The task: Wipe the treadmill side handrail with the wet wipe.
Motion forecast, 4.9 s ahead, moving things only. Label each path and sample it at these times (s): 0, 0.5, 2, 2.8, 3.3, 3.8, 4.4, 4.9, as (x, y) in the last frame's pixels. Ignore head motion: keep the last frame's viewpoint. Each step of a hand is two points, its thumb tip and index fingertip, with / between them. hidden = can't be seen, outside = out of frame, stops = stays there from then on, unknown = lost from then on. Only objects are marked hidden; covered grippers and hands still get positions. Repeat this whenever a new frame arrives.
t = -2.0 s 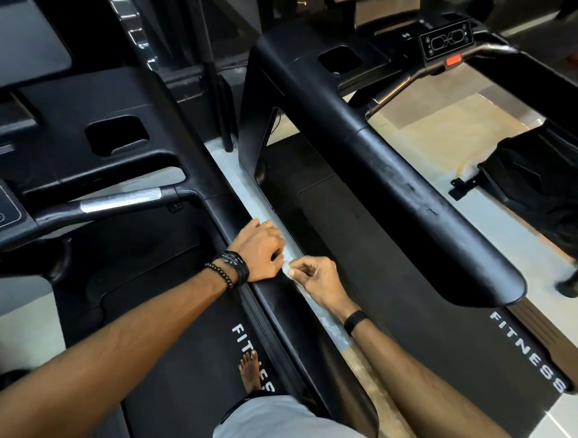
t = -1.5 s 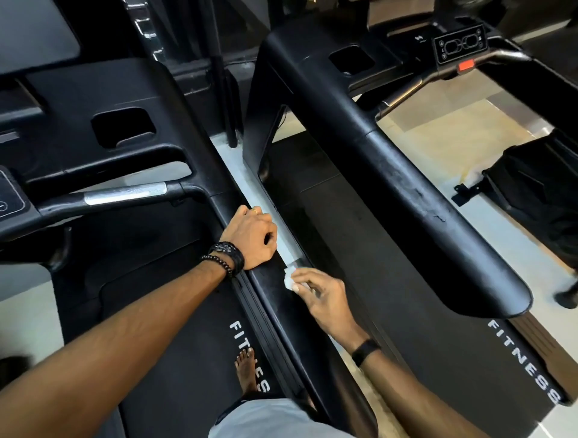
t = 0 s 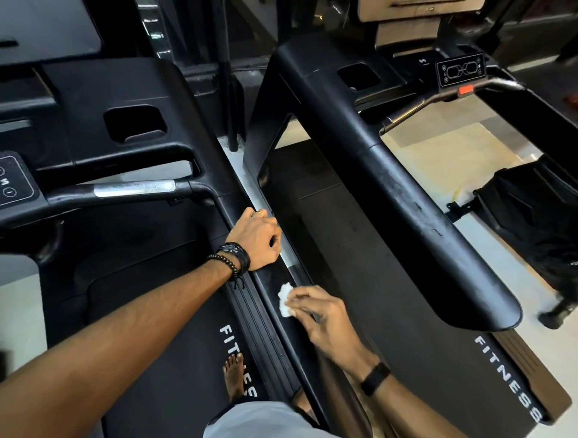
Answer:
white wet wipe: (285, 299) (286, 294) (295, 277) (288, 266) (295, 278) (295, 278) (277, 259) (265, 262)
left hand: (278, 239)/(273, 246) (277, 239)/(271, 247) (279, 239)/(272, 245) (277, 239)/(272, 246) (277, 239)/(270, 247) (275, 238)/(269, 247) (284, 221)/(283, 224) (273, 212)/(268, 215)
right hand: (294, 308)/(287, 305) (289, 295)/(282, 293) (298, 283)/(295, 279) (291, 272)/(289, 273) (296, 281)/(295, 283) (296, 282)/(295, 284) (281, 262)/(277, 264) (268, 271)/(262, 273)

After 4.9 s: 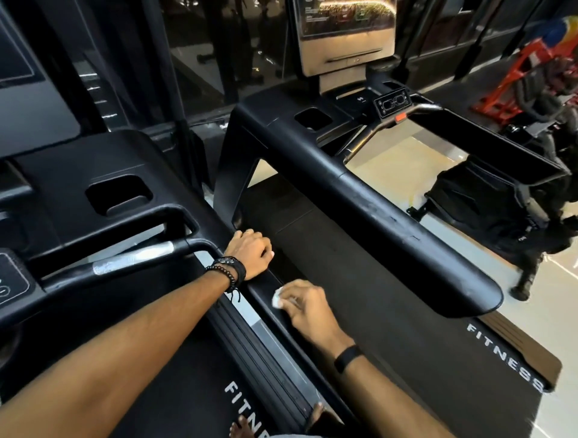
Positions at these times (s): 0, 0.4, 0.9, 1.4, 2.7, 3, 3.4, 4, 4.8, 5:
white wet wipe: (277, 299) (281, 289) (269, 281) (270, 280) (272, 274) (295, 295) (298, 300) (278, 280) (288, 287) (260, 265)
left hand: (271, 250)/(266, 253) (269, 253)/(259, 260) (268, 254)/(257, 262) (271, 252)/(261, 263) (252, 239)/(244, 246) stops
right hand: (282, 307)/(277, 311) (282, 293)/(276, 295) (274, 285)/(272, 286) (269, 285)/(272, 290) (272, 277)/(273, 279) (292, 293)/(292, 296) (297, 301)/(297, 303) (284, 284)/(280, 285) (287, 289)/(287, 289) (265, 277)/(263, 276)

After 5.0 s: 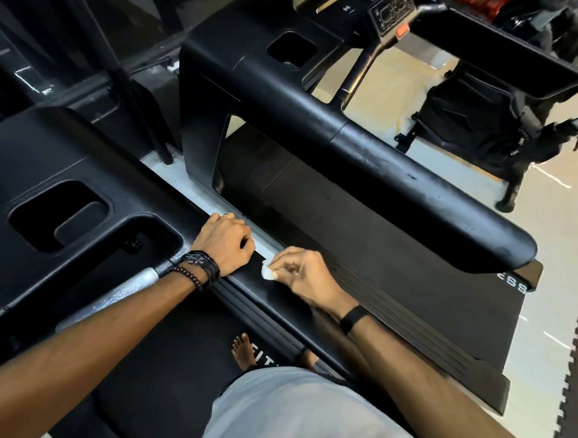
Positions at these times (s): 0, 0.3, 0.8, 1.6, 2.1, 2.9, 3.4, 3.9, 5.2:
white wet wipe: (268, 270) (292, 279) (257, 271) (254, 261) (233, 266) (218, 263) (224, 272) (252, 259) (249, 246)
left hand: (252, 237)/(244, 245) (223, 225)/(218, 232) (227, 227)/(223, 233) (227, 224)/(226, 230) (228, 223)/(226, 229) (228, 220)/(226, 228) (223, 217)/(221, 228) (222, 219)/(221, 229) (228, 220)/(228, 224)
right hand: (277, 284)/(275, 283) (298, 281)/(295, 283) (264, 280)/(260, 281) (257, 264)/(252, 268) (239, 274)/(236, 277) (229, 269)/(223, 274) (232, 277)/(231, 282) (259, 263)/(257, 265) (249, 248)/(252, 251)

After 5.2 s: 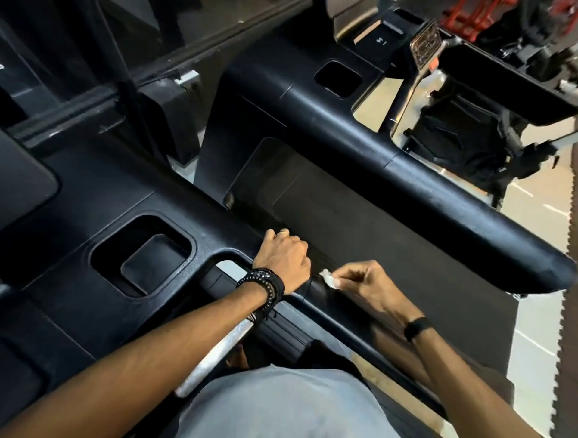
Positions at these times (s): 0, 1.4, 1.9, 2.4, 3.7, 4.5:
white wet wipe: (329, 279) (304, 262) (308, 264) (307, 268) (303, 276) (275, 264)
left hand: (304, 252)/(299, 255) (260, 225)/(254, 231) (259, 225)/(253, 230) (260, 224)/(254, 229) (238, 216)/(232, 222) (233, 211)/(229, 216)
right hand: (330, 281)/(331, 283) (306, 266)/(305, 266) (310, 268)/(310, 269) (308, 267)/(305, 268) (309, 281)/(303, 286) (279, 269)/(275, 270)

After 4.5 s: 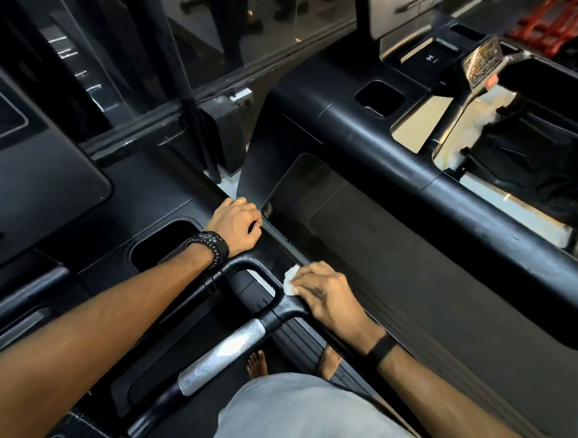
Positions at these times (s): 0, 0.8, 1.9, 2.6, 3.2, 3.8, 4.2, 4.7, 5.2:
white wet wipe: (291, 280) (296, 278) (298, 256) (286, 247) (292, 251) (288, 248) (283, 245) (279, 240) (256, 234)
left hand: (258, 224)/(255, 228) (258, 224)/(256, 227) (257, 222)/(254, 228) (253, 221)/(251, 227) (251, 216)/(247, 226) (250, 218)/(245, 227) (255, 220)/(250, 227) (241, 215)/(240, 211) (241, 216)/(239, 212)
right hand: (294, 286)/(290, 287) (299, 285)/(295, 284) (296, 258)/(296, 261) (288, 251)/(287, 252) (292, 258)/(293, 260) (286, 249)/(289, 255) (281, 245)/(283, 250) (280, 241)/(277, 243) (263, 242)/(255, 242)

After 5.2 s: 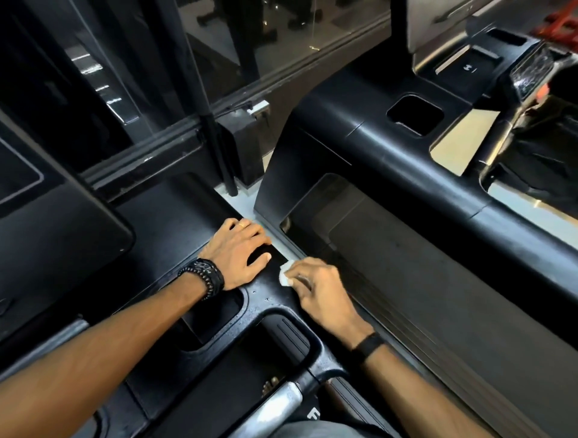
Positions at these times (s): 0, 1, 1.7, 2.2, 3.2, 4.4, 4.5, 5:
white wet wipe: (286, 274) (274, 285) (312, 282) (290, 275) (271, 256) (270, 244) (263, 235) (259, 229)
left hand: (269, 252)/(265, 245) (268, 253)/(266, 245) (233, 250)/(230, 232) (237, 250)/(240, 229) stops
right hand: (294, 282)/(285, 283) (276, 294)/(269, 298) (314, 282)/(307, 284) (300, 282)/(290, 282) (276, 261)/(268, 262) (269, 245)/(268, 248) (261, 235)/(261, 239) (258, 235)/(258, 239)

